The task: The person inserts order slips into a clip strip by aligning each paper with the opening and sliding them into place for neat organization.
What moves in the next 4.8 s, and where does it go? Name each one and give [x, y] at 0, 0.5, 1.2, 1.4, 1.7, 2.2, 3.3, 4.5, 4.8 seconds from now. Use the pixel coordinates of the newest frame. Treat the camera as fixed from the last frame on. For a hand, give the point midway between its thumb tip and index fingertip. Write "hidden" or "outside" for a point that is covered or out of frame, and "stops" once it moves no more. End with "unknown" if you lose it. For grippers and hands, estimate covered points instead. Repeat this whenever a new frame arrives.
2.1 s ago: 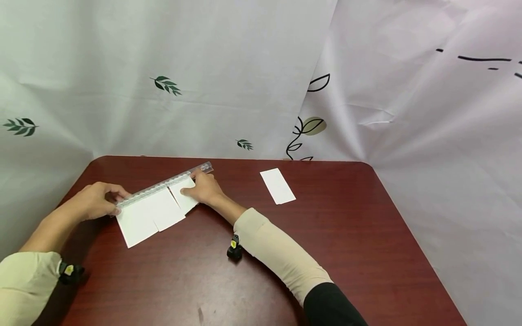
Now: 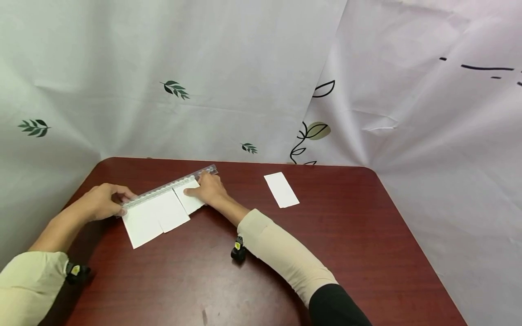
right hand: [187, 190] [195, 191] [216, 188] [221, 188] [231, 187] [247, 187] [275, 188] stops

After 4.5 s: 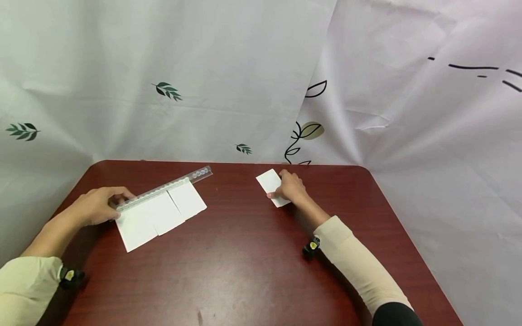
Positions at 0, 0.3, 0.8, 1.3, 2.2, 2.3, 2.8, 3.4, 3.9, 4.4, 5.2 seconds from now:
white paper slip: [273, 187] [274, 187] [275, 187] [276, 185] [275, 178] [274, 178] [267, 177] [255, 177] [243, 176] [232, 175] [220, 179]
right hand: [271, 185] [271, 186] [269, 187] [271, 183] [272, 174] [271, 173] [264, 173] [252, 174] [240, 172] [228, 172] [218, 176]

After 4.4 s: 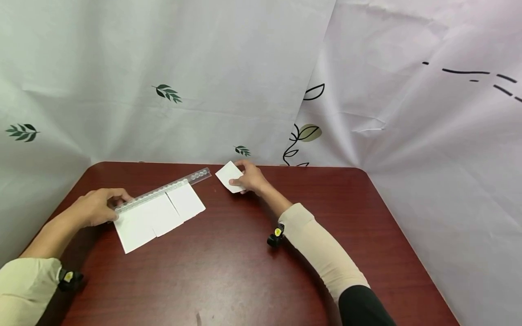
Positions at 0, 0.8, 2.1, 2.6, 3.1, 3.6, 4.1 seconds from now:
white paper slip: [231, 177] [219, 181] [209, 184] [205, 187] [203, 188] [205, 189] [210, 190]
right hand: [227, 174] [217, 178] [206, 180] [202, 181] [200, 181] [201, 180] [199, 168]

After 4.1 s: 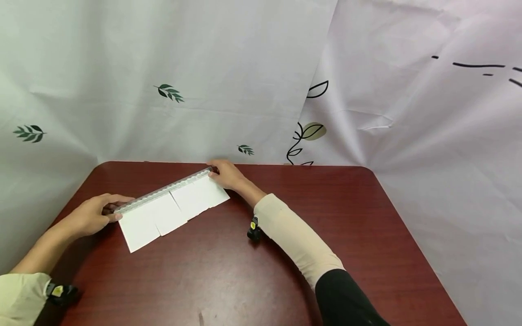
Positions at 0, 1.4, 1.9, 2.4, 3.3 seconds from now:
clear clip strip: [166, 189] [177, 183] [206, 179] [231, 176] [246, 180]
white paper slip: [189, 200] [196, 198] [223, 195] [245, 194] [260, 197]
white paper slip: [213, 189] [221, 193] [247, 193] [267, 194] [282, 197]
white paper slip: [139, 228] [144, 217] [174, 208] [198, 199] [214, 200]
white paper slip: [167, 214] [173, 208] [200, 202] [223, 198] [237, 199]
left hand: [120, 210] [126, 197] [160, 186] [188, 180] [204, 181]
right hand: [202, 168] [214, 170] [243, 170] [266, 172] [280, 177]

